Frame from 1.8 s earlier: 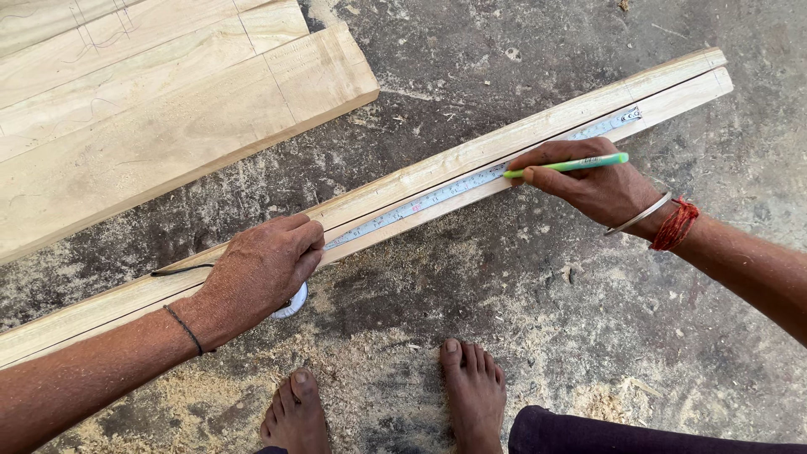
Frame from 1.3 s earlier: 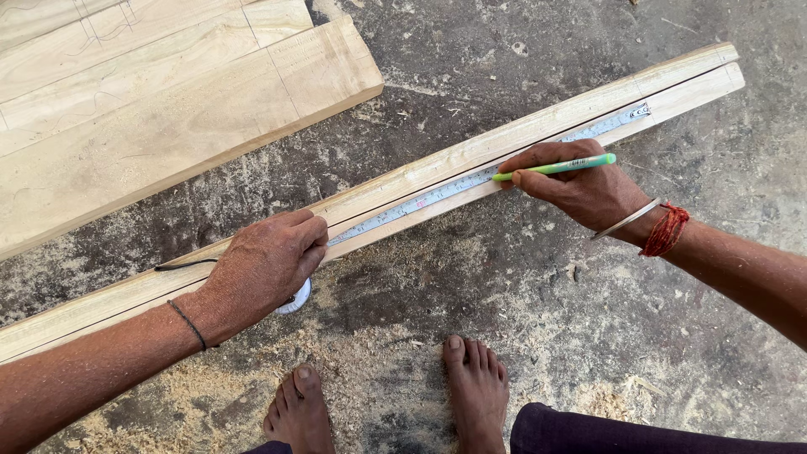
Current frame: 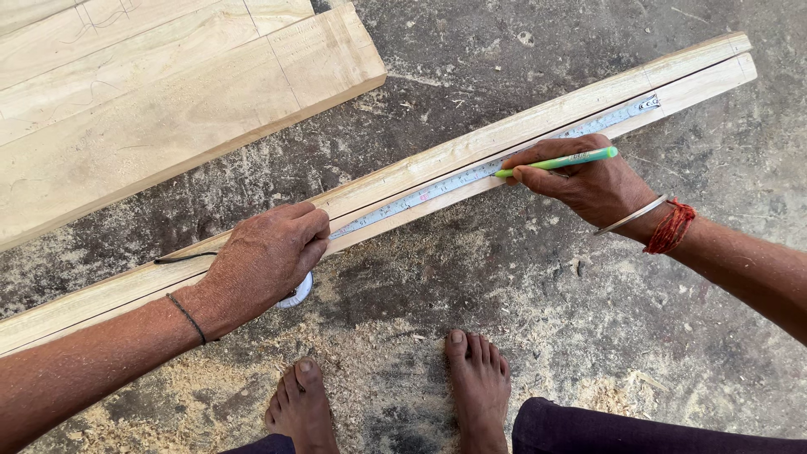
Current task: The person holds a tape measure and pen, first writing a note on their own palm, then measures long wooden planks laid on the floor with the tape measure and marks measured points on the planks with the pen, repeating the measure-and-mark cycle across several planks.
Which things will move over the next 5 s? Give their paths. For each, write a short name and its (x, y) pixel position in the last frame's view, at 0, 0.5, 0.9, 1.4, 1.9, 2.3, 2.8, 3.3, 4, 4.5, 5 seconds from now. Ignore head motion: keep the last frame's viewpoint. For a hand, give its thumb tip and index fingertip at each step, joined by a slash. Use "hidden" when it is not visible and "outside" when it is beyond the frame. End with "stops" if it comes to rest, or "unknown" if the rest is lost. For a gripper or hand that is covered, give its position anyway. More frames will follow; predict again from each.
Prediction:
white tape measure with metal blade: (441, 188) (443, 187) (443, 187) (441, 185) (430, 192) (379, 209) (367, 214) (365, 218) (373, 213) (372, 212) (363, 215)
green pen: (556, 163) (557, 161) (561, 157) (618, 109) (600, 99) (462, 140) (501, 130) (503, 134) (509, 133) (527, 114) (449, 188)
left hand: (326, 243)/(312, 246) (326, 242)/(312, 245) (327, 241)/(314, 244) (329, 240)/(316, 240) (312, 253)/(299, 254) (292, 253)/(281, 259) (278, 255)/(267, 264) (276, 260)/(268, 264) (285, 257)/(269, 263) (291, 251)/(273, 259) (292, 247)/(276, 256)
right hand: (517, 177)/(508, 170) (518, 176)/(509, 168) (526, 171)/(517, 168) (611, 115)/(612, 103) (586, 119)/(584, 120) (468, 160)/(464, 160) (491, 155)/(489, 154) (488, 160)/(486, 159) (493, 157)/(493, 157) (508, 132)/(504, 138) (414, 192)/(403, 190)

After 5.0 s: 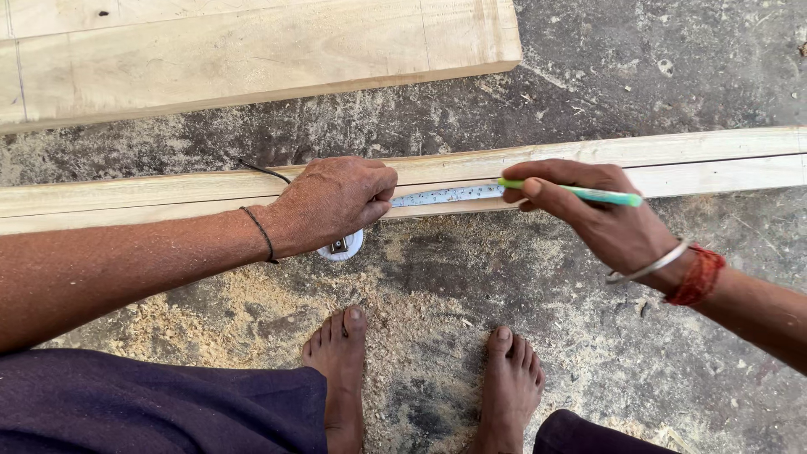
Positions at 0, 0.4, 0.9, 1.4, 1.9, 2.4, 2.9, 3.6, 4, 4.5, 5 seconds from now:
white tape measure with metal blade: (464, 193) (452, 195) (451, 195) (451, 195) (450, 196) (464, 192) (444, 195) (350, 202) (345, 203) (347, 204) (356, 197)
green pen: (571, 192) (544, 195) (542, 199) (539, 202) (538, 201) (596, 164) (618, 169) (500, 160) (502, 166) (508, 168) (520, 165)
left hand: (387, 202)/(370, 205) (390, 204)/(372, 206) (394, 207)/(379, 202) (392, 208)/(377, 202) (394, 207)/(377, 203) (394, 205)/(379, 199) (358, 205)/(341, 208) (269, 216)/(258, 210) (263, 211)/(256, 214) (270, 213)/(255, 217) (280, 202)/(270, 210)
right hand: (537, 185)/(517, 180) (510, 193)/(493, 190) (508, 203)/(490, 199) (505, 208)/(489, 201) (504, 206)/(490, 199) (556, 148)/(537, 181) (587, 187)/(587, 183) (483, 189)/(486, 187) (479, 189)/(481, 186) (482, 190)/(483, 187) (490, 184)/(494, 184)

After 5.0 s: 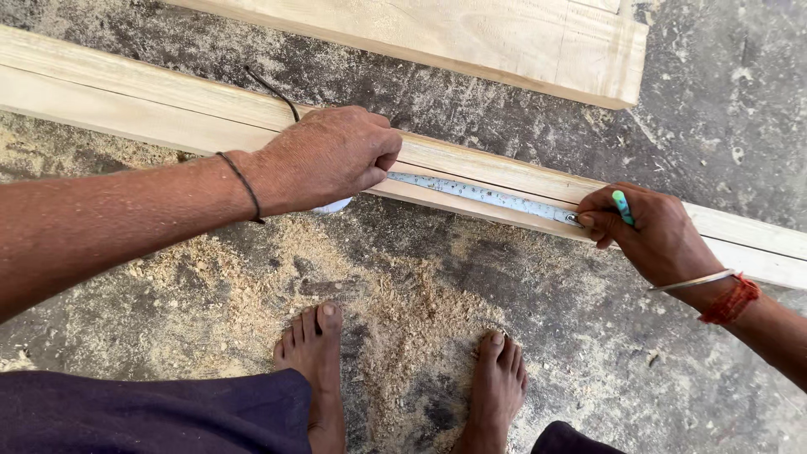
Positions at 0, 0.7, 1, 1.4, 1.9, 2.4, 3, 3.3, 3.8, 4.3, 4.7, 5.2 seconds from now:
white tape measure with metal blade: (454, 188) (458, 187) (456, 186) (438, 180) (432, 179) (434, 180) (432, 180) (433, 179) (433, 180) (433, 181) (433, 182) (458, 190)
green pen: (623, 208) (642, 197) (647, 179) (540, 190) (522, 201) (521, 203) (519, 204) (518, 204) (518, 206) (517, 207) (516, 208) (665, 148)
right hand: (587, 216)/(584, 217) (608, 189)/(595, 197) (661, 134)/(600, 187) (510, 184)/(491, 175) (496, 197)/(476, 186) (494, 202)/(473, 193) (494, 204)/(474, 194) (490, 205)/(472, 192) (492, 205)/(472, 193) (490, 207)/(471, 194) (490, 207)/(470, 194) (628, 136)/(600, 167)

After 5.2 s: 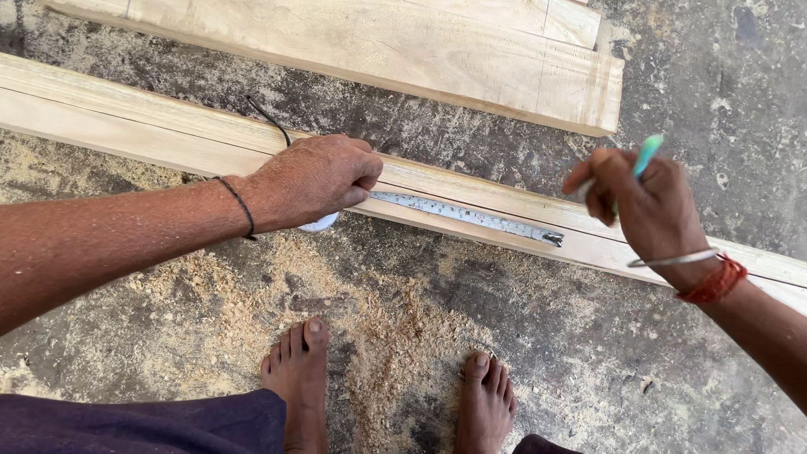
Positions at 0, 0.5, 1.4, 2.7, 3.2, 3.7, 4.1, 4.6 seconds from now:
white tape measure with metal blade: (441, 209) (430, 200) (388, 148) (324, 151) (322, 162) stops
green pen: (637, 170) (564, 207) (549, 140) (447, 161) (445, 172) (454, 165) stops
left hand: (366, 190)/(348, 195) (347, 169)/(333, 173) (292, 134)/(273, 130) (225, 129)/(211, 118) (238, 145)/(225, 136) (246, 141)/(230, 133) (248, 141)/(236, 131) (244, 146)/(231, 140)
right hand: (600, 159)/(578, 189) (542, 229)/(545, 229) (523, 174)/(539, 182) (432, 193)/(452, 199) (430, 197)/(448, 205) (436, 189)/(450, 197) (433, 190)/(451, 195) (436, 191)/(449, 189)

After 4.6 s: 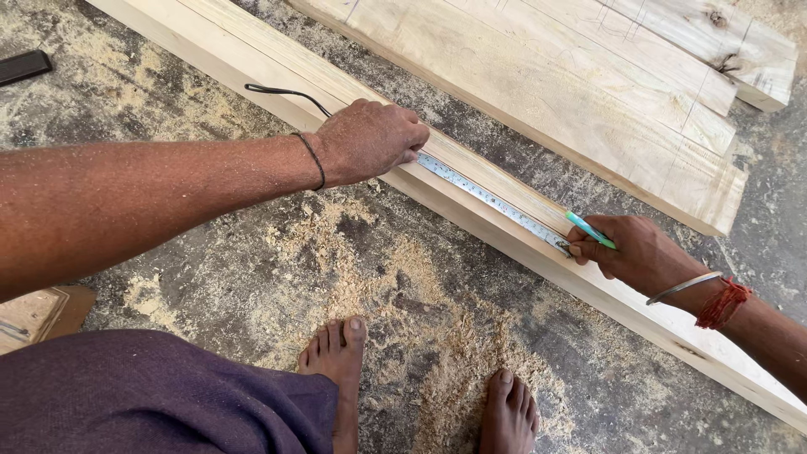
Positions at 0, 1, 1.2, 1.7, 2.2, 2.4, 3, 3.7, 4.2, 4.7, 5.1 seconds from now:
white tape measure with metal blade: (477, 190) (470, 189) (471, 189) (470, 190) (465, 190) (467, 190) (469, 190) (464, 187) (463, 188) (462, 187) (456, 187)
green pen: (590, 231) (592, 230) (594, 230) (592, 230) (589, 231) (589, 230) (642, 211) (588, 245) (583, 246) stops
right hand: (567, 246)/(573, 247) (566, 248)/(576, 255) (567, 247)/(579, 259) (567, 247)/(576, 256) (569, 251)/(571, 254) (564, 250)/(570, 251) (647, 176)/(591, 219) (560, 236)/(540, 229) (552, 238)/(534, 232) stops

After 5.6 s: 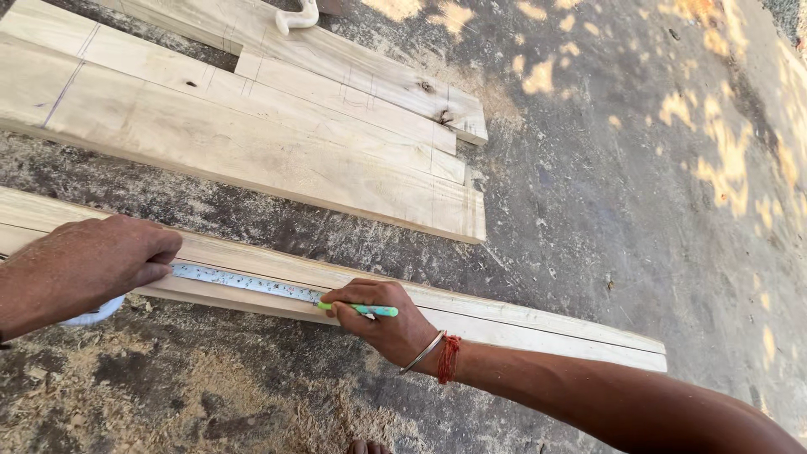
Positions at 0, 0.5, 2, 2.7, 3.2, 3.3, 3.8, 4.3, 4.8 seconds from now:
white tape measure with metal blade: (230, 279) (260, 279) (199, 262) (206, 262) (208, 261) (218, 259) (223, 256) (185, 252) (219, 258)
green pen: (358, 309) (388, 284) (342, 286) (346, 287) (347, 284) (355, 271) (268, 211) (261, 273) (327, 230)
left hand: (168, 276)/(143, 281) (181, 265)/(157, 270) (115, 246)/(88, 244) (120, 246)/(95, 243) (124, 247)/(109, 242) (126, 248)/(110, 242) (128, 241)/(118, 237) (127, 249)/(112, 243) (127, 248)/(111, 242)
right hand: (336, 304)/(324, 302) (356, 279)/(344, 270) (313, 286)/(311, 282) (322, 287)/(313, 278) (323, 285)/(317, 276) (324, 272)/(321, 264) (241, 201)/(222, 203) (233, 258)/(220, 257) (299, 210)/(284, 215)

